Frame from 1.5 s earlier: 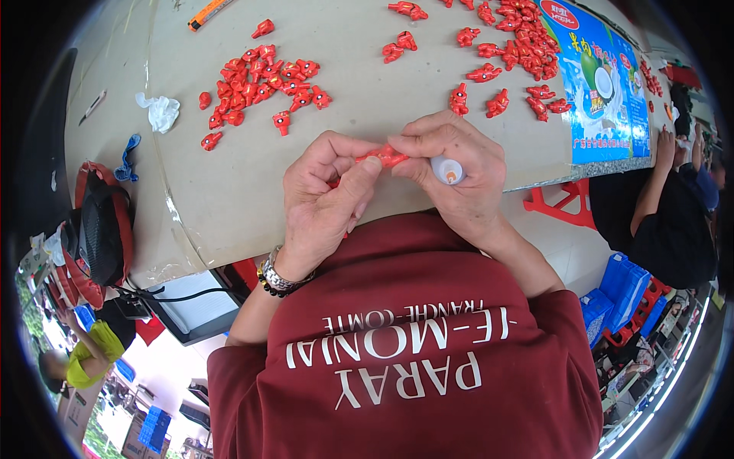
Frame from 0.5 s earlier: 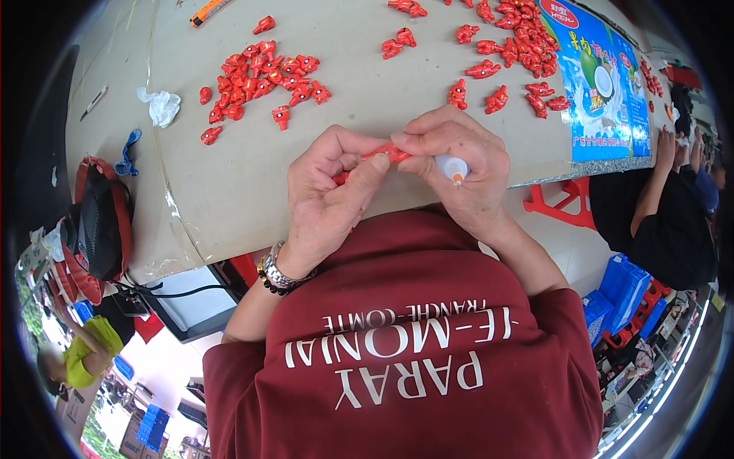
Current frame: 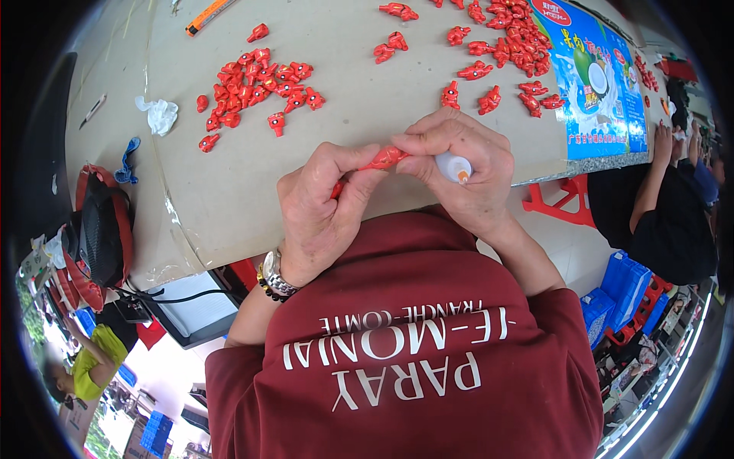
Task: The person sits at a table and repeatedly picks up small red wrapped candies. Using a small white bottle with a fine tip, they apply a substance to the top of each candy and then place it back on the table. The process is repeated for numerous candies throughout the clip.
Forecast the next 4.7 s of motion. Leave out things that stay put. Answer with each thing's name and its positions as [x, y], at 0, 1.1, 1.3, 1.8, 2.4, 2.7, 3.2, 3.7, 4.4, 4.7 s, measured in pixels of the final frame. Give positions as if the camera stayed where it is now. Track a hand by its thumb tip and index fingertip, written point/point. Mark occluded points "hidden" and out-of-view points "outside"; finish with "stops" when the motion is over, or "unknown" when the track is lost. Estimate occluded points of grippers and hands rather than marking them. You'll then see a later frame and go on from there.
small white glue bottle with fine tip: [454, 168] [484, 96] [476, 69] [481, 64] [472, 105] [483, 125] [460, 143] [444, 147] stops
long red plastic figurine: [384, 158] [419, 85] [425, 65] stops
tapered red plastic figurine half: hidden hidden [313, 151] [339, 133] [338, 133] [342, 132] stops
tapered red plastic figurine half: hidden hidden [301, 180] [329, 156] [319, 160] hidden hidden hidden hidden hidden
tapered red plastic figurine half: hidden hidden [298, 203] [314, 195] [321, 195] [327, 198] [329, 201] [330, 204] hidden hidden
left hand: [374, 164]/[371, 154] [360, 139]/[338, 100] [287, 117]/[332, 98] [318, 129]/[344, 119] [305, 122]/[342, 111] [315, 129]/[347, 114] [327, 136]/[347, 115] [331, 136]/[353, 118] [335, 138]/[350, 126] [338, 141]/[348, 135]
right hand: [398, 162]/[405, 144] [437, 93]/[436, 75] [446, 68]/[449, 54] [453, 65]/[465, 50] [456, 119]/[466, 81] [461, 148]/[489, 110] [443, 168]/[472, 140] [434, 166]/[455, 143] stops

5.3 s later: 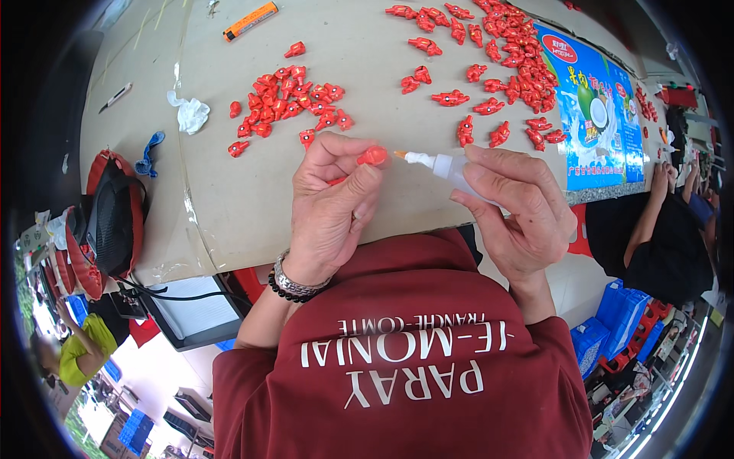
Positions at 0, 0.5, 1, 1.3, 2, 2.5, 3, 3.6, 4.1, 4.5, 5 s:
small white glue bottle with fine tip: [463, 173] [464, 179] [462, 184] [459, 188] [462, 182] [514, 137] [433, 71] [405, 100] [446, 127] [445, 139] [460, 169]
tapered red plastic figurine half: [373, 156] [368, 159] [365, 157] [365, 158] [379, 159] [371, 160] [363, 167] [357, 157] [356, 155] [365, 162] [377, 164]
rounded red plastic figurine half: [409, 84] [409, 84] [409, 84] [409, 84] [409, 84] [409, 84] [409, 84] [401, 115] [392, 146] [387, 149] [395, 159]
left hand: [371, 164]/[363, 151] [375, 171]/[357, 141] [373, 173]/[350, 140] [374, 174]/[348, 141] [361, 158]/[381, 159] [354, 160]/[372, 161] [346, 168]/[363, 167] [345, 164]/[361, 155] [335, 161]/[357, 154] [348, 165]/[366, 160] [364, 171]/[369, 166]
right hand: [454, 191]/[476, 175] [457, 198]/[478, 182] [454, 201]/[475, 189] [452, 207]/[472, 193] [455, 199]/[475, 184] [487, 149]/[504, 106] [426, 75]/[419, 63] [424, 97]/[417, 92] [400, 143]/[403, 130] [399, 155]/[405, 144] [411, 161]/[406, 146]

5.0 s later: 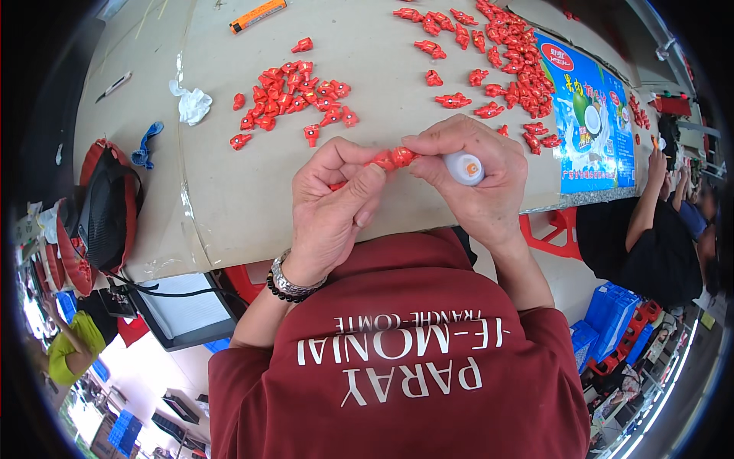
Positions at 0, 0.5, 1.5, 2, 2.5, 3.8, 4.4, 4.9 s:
small white glue bottle with fine tip: [464, 168] [458, 188] [453, 191] [454, 192] [463, 173] [459, 168] [456, 161] [454, 155]
tapered red plastic figurine half: [383, 161] [385, 167] [391, 176] [392, 175] [395, 163] [403, 173] [403, 168] [405, 166]
rounded red plastic figurine half: [403, 156] [401, 167] [403, 174] [404, 174] [410, 161] [413, 171] [411, 167] [416, 165]
tapered red plastic figurine half: [337, 186] [339, 191] [351, 193] [352, 192] [343, 184] [356, 195] [359, 192] hidden
left hand: [371, 167]/[375, 162] [379, 172]/[379, 168] [391, 176]/[389, 177] [395, 175]/[391, 176] [382, 160]/[387, 163] [393, 178]/[400, 171] [395, 173]/[400, 170] [384, 158]/[389, 173]
right hand: [417, 159]/[414, 143] [427, 171]/[415, 154] [416, 174]/[423, 172] [417, 174]/[425, 172] [414, 171]/[414, 145] [415, 174]/[422, 177] [416, 168]/[420, 170] [418, 163]/[416, 151]

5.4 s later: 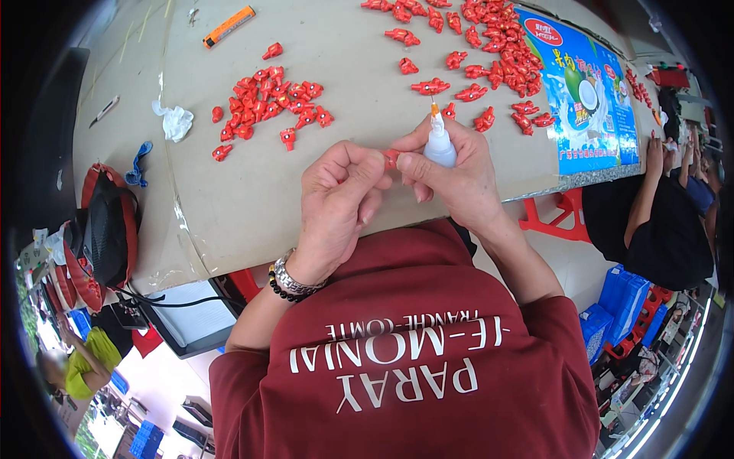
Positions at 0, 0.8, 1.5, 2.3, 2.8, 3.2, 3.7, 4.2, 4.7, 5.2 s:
small white glue bottle with fine tip: [439, 147] [511, 134] [482, 140] [487, 155] [466, 158] [463, 159] [463, 161] [460, 162] [462, 166] [459, 170]
tapered red plastic figurine half: [387, 160] [406, 121] stops
rounded red plastic figurine half: [395, 158] [422, 124] stops
tapered red plastic figurine half: hidden hidden [384, 148] [377, 143] [378, 145] [380, 145] [379, 146] [376, 148] [367, 150] [363, 146]
left hand: [375, 156]/[379, 168] [390, 115]/[391, 102] [359, 136]/[387, 140] [352, 139]/[378, 139] [358, 141]/[379, 143] [360, 142]/[384, 140] [365, 151]/[373, 137] [370, 156]/[368, 137] [372, 162]/[360, 140] [362, 155]/[356, 135]
right hand: [401, 159]/[399, 150] [473, 129]/[470, 109] [464, 157]/[470, 115] [478, 167]/[497, 143] [460, 175]/[477, 156] [455, 175]/[474, 156] [457, 178]/[475, 162] [456, 180]/[472, 162] [458, 186]/[476, 168] [454, 189]/[474, 172]

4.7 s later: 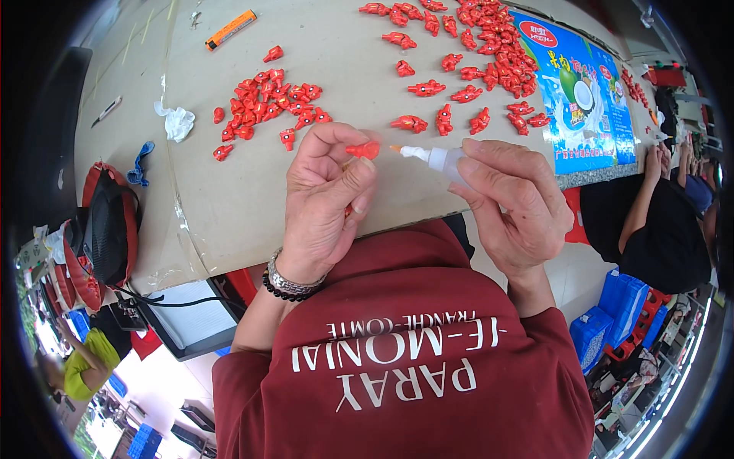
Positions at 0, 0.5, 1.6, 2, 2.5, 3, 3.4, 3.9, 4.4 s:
small white glue bottle with fine tip: [456, 164] [454, 167] [451, 161] [474, 85] [412, 58] [443, 102] [433, 134] [419, 142] [423, 148]
rounded red plastic figurine half: [405, 69] [405, 69] [405, 69] [405, 69] [404, 67] [392, 109] [375, 134] [370, 141] [375, 143]
tapered red plastic figurine half: [349, 210] [344, 207] [349, 216] [339, 215] [330, 216] [331, 211] [335, 208] [344, 212] hidden
left hand: [370, 160]/[358, 140] [360, 154]/[354, 135] [342, 140]/[382, 147] [335, 147]/[368, 149] [329, 150]/[355, 146] [331, 145]/[350, 139] [328, 139]/[350, 142] [331, 134]/[357, 154] [335, 134]/[354, 154]
right hand: [454, 184]/[470, 165] [450, 187]/[468, 169] [447, 181]/[464, 162] [452, 100]/[463, 70] [409, 72]/[422, 61] [396, 116]/[393, 96] [379, 148]/[383, 119] [376, 147]/[383, 129] [377, 158]/[385, 135]

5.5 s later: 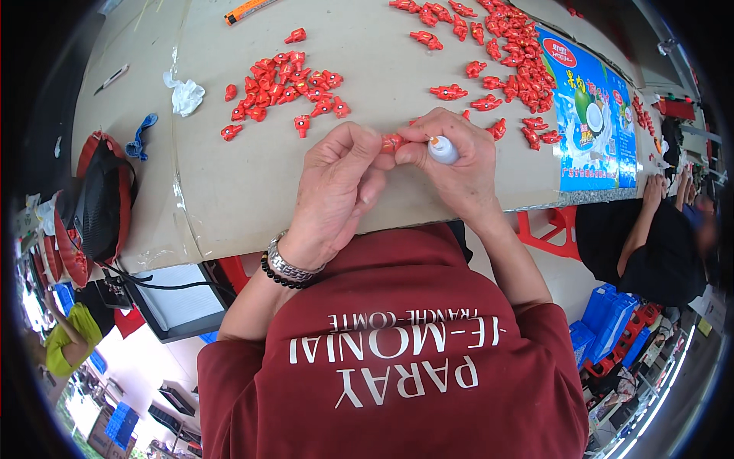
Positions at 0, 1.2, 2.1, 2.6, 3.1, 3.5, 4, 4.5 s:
small white glue bottle with fine tip: [443, 149] [390, 167] [391, 163] [405, 167] [426, 165] [465, 171] [472, 187] [486, 186]
tapered red plastic figurine half: [385, 145] [362, 150] [365, 148] [376, 153] [387, 145] [398, 154] [412, 167] [430, 161]
rounded red plastic figurine half: [396, 142] [361, 154] [364, 150] [375, 155] [391, 147] [413, 156] [425, 168] [443, 161]
left hand: [373, 131]/[378, 151] [356, 157]/[357, 159] [361, 152]/[358, 158] [369, 155]/[372, 158] [380, 141]/[386, 148] [402, 157]/[400, 145] [417, 174]/[413, 164] [432, 165]/[432, 157]
right hand: [393, 155]/[409, 136] [376, 169]/[393, 162] [376, 165]/[390, 157] [381, 170]/[397, 157] [398, 160]/[410, 145] [415, 173]/[431, 144] [424, 175]/[441, 164] [441, 172]/[458, 155]

